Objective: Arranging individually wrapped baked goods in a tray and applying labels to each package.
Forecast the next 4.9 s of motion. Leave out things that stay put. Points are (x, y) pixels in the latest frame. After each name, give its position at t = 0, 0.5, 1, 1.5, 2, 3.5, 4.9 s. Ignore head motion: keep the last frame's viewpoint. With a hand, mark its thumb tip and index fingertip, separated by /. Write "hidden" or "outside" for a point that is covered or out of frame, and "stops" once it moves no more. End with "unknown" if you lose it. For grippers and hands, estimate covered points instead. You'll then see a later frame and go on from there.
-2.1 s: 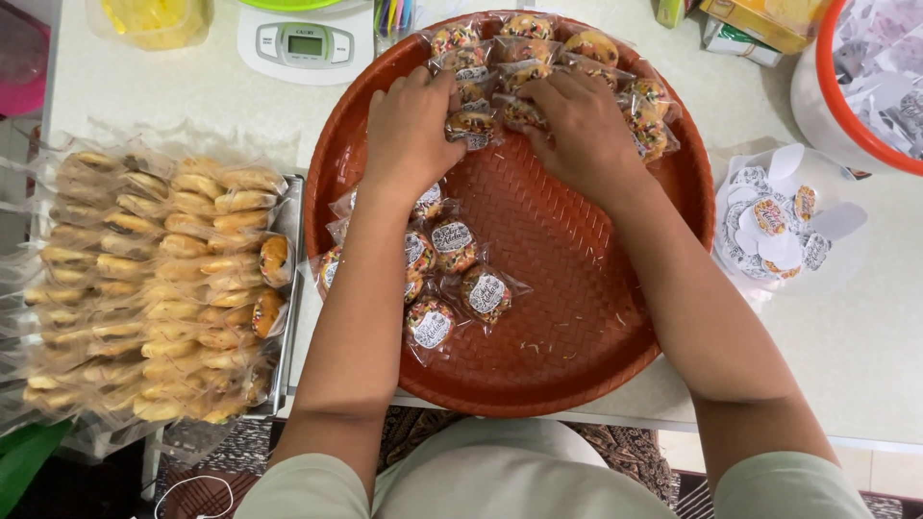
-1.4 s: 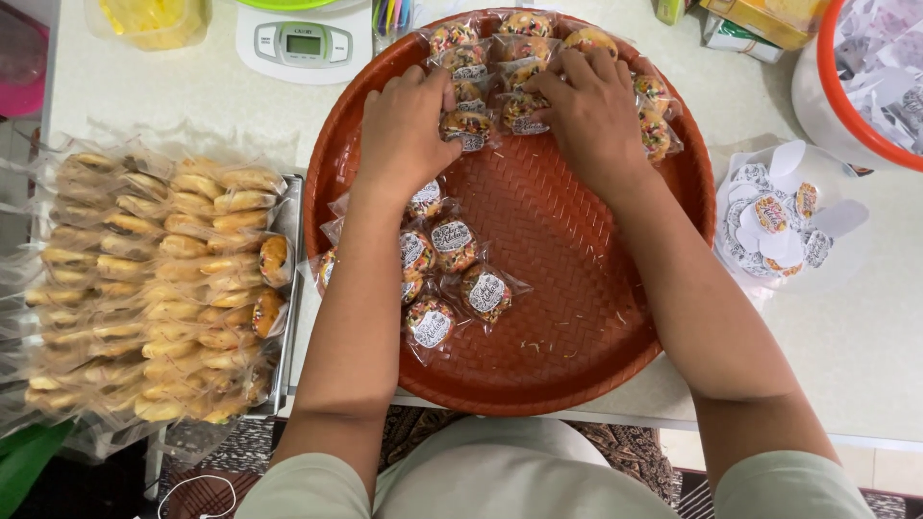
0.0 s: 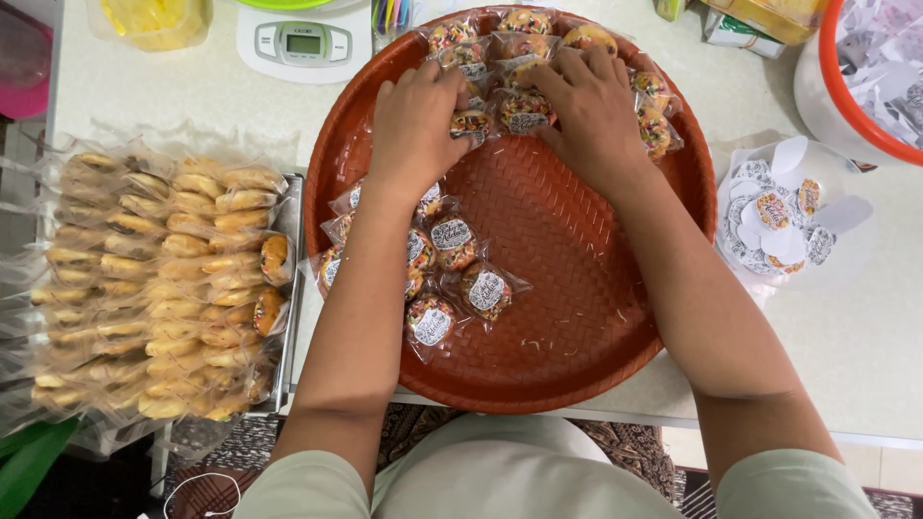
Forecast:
left hand: (475, 144)/(461, 108) (469, 153)/(460, 111) (470, 155)/(463, 111) (467, 153)/(462, 80) (464, 151)/(462, 92) (468, 153)/(460, 94) (434, 109)/(451, 90)
right hand: (539, 126)/(532, 81) (537, 132)/(533, 82) (538, 129)/(531, 82) (540, 133)/(533, 82) (537, 135)/(537, 82) (541, 132)/(536, 82) (486, 146)/(499, 166)

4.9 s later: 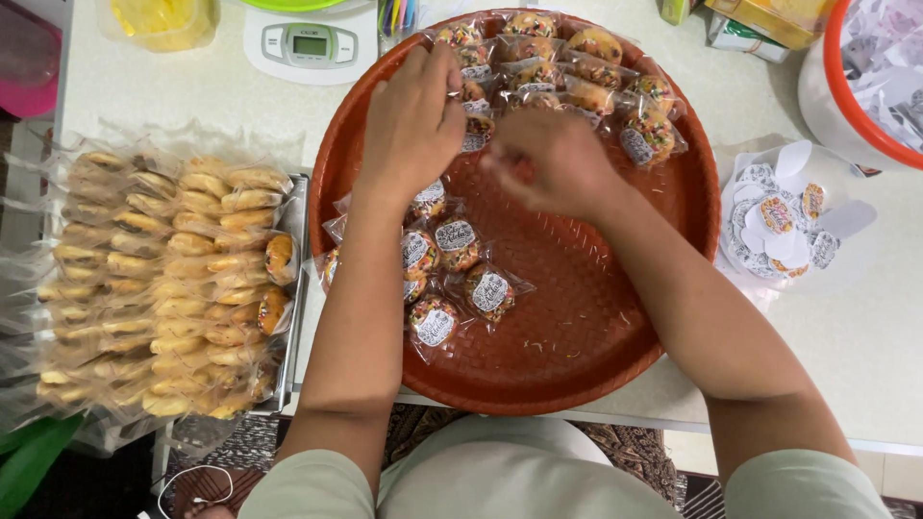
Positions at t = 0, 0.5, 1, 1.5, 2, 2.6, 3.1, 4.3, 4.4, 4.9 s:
wrapped sprinkle cookie with label: (457, 242) (457, 242) (457, 242) (455, 241) (467, 264) (537, 219) (575, 140) stops
wrapped sprinkle cookie with label: (428, 196) (428, 189) (436, 188) (429, 182) hidden hidden hidden (419, 180) stops
left hand: (438, 109)/(455, 90) (430, 214)/(408, 181) (444, 220)/(417, 179) (429, 208)/(408, 181) (503, 138)/(476, 129) (501, 166)/(494, 162) (512, 171)/(489, 177) (542, 192)/(551, 162) (540, 189)/(547, 163) (535, 182)/(544, 160)
right hand: (490, 146)/(502, 166) (482, 195)/(473, 177) (487, 182)/(483, 169) (451, 263)/(452, 212) (470, 295)/(454, 241) (548, 246)/(529, 221) (601, 158)/(580, 99) (619, 159)/(598, 102) (623, 151)/(595, 108) (619, 143)/(590, 110)

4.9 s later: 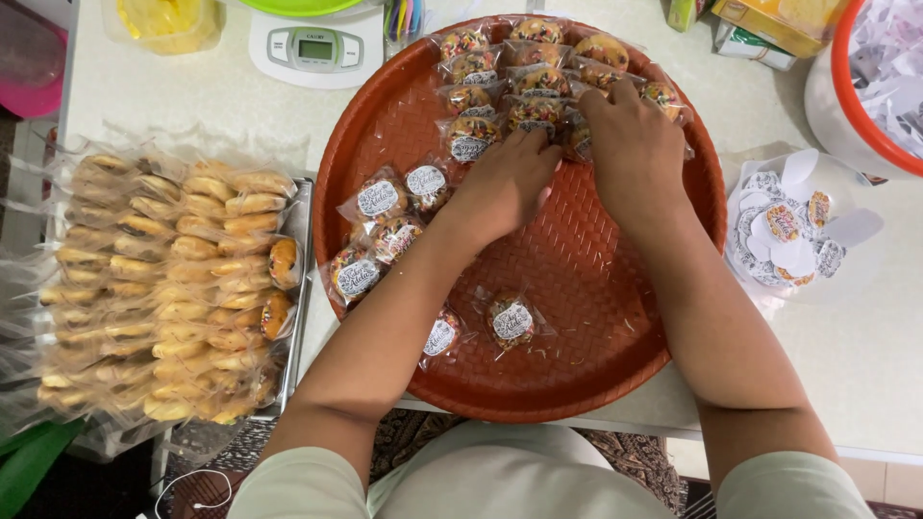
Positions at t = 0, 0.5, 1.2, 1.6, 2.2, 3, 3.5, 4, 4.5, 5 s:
wrapped sprinkle cookie with label: (581, 141) (584, 139) (600, 142) (604, 140) (603, 143) (603, 142) (603, 143) (603, 142) (588, 144) (588, 144)
wrapped sprinkle cookie with label: (512, 320) (512, 320) (552, 301) (659, 170) (651, 160) (650, 160) (651, 161) (652, 158) (639, 162) (639, 162)
wrapped sprinkle cookie with label: (463, 255) (463, 255) (463, 255) (463, 255) (463, 255) (463, 255) (463, 255) (463, 255) (463, 255) (429, 258)
left hand: (541, 189)/(551, 166) (558, 189)/(591, 151) (554, 184)/(597, 150) (536, 190)/(597, 144) (551, 189)/(593, 145) (554, 185)/(601, 134) (555, 187)/(600, 133) (557, 186)/(599, 141) (568, 130)/(563, 140) (502, 85)/(517, 65)
right hand: (626, 150)/(598, 117) (635, 153)/(608, 128) (548, 340)/(536, 269) (640, 195)/(678, 151) (631, 183)/(671, 147) (643, 174)/(678, 142) (646, 174)/(679, 147) (643, 181)/(689, 135) (617, 173)/(628, 178) (479, 266)/(447, 213)

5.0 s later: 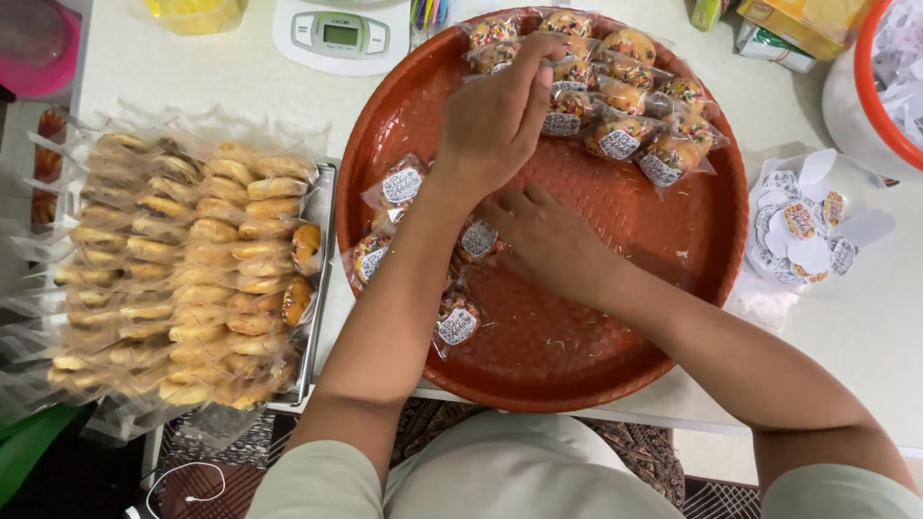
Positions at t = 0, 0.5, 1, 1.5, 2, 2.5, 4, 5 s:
wrapped sprinkle cookie with label: (479, 239) (507, 261) (625, 249) (745, 185) (715, 178) (714, 177) (722, 151) (712, 157)
left hand: (543, 73)/(557, 54) (555, 81)/(567, 67) (574, 100)/(578, 97) (582, 110)/(580, 110) (583, 118)/(579, 122) (585, 118)/(578, 124) (638, 155)/(706, 119) (504, 142)/(536, 78)
right hand: (502, 256)/(473, 202) (498, 281)/(501, 219) (609, 264)/(599, 247) (736, 191)/(784, 153) (701, 189)/(744, 152) (694, 204)/(744, 157) (710, 170)/(736, 138) (679, 147)/(692, 135)

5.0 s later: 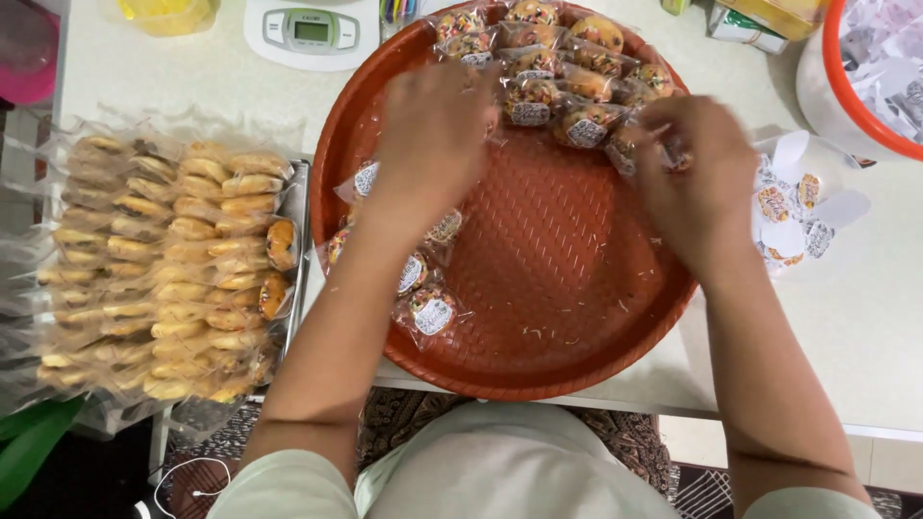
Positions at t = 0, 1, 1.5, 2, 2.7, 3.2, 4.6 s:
wrapped sprinkle cookie with label: hidden (423, 170) (688, 187) (754, 198) (767, 191) (704, 208) (655, 208)
wrapped cookie with label: (369, 180) (375, 180) (608, 240) (678, 222) (684, 214) stops
left hand: (467, 134)/(495, 70) (392, 207)/(376, 168) (602, 251)/(593, 230) (674, 205)/(679, 204) (622, 235)/(624, 190) (585, 199)/(636, 179) (668, 147)/(666, 132)
right hand: (638, 134)/(649, 122) (444, 194)/(427, 152) (658, 197)/(701, 172) (733, 192)/(790, 179) (743, 184)/(808, 169) (683, 203)/(741, 176) (641, 201)/(682, 185)

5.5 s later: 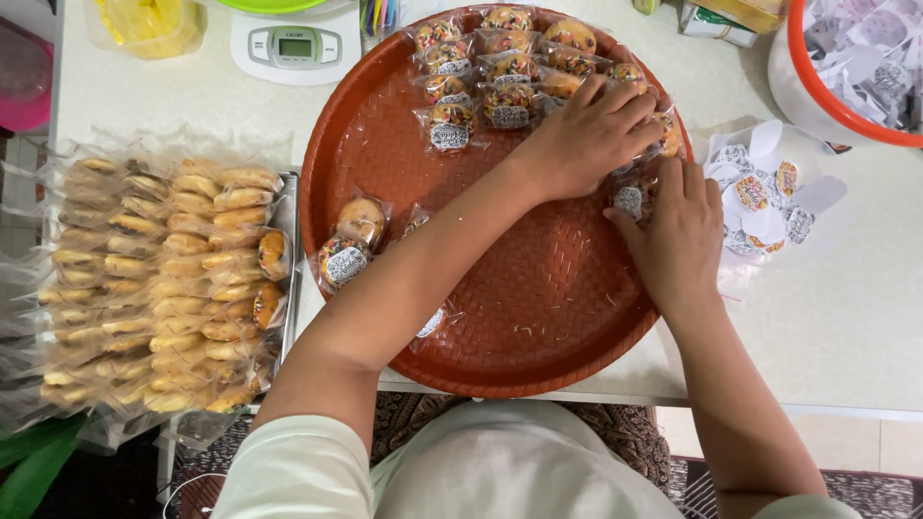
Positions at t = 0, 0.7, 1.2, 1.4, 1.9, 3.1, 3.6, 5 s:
wrapped golden cookie with label: (361, 221) (362, 221) (369, 193) (379, 194) (378, 193) (384, 75) stops
wrapped sprinkle cookie with label: (427, 236) (427, 236) (432, 231) (433, 224) (434, 218) (434, 215) (400, 187) (392, 98)
left hand: (610, 135)/(648, 129) (358, 201)/(338, 179) (384, 218)/(373, 184) (391, 227)/(389, 179) (393, 214)/(375, 171) (391, 82)/(372, 67) (405, 197)/(390, 181) (367, 172)/(340, 162)
right hand: (612, 214)/(655, 180) (491, 209)/(499, 187) (427, 268)/(411, 209) (429, 268)/(420, 201) (429, 262)/(421, 201) (432, 250)/(418, 195) (417, 237)/(422, 146) (428, 222)/(409, 167)

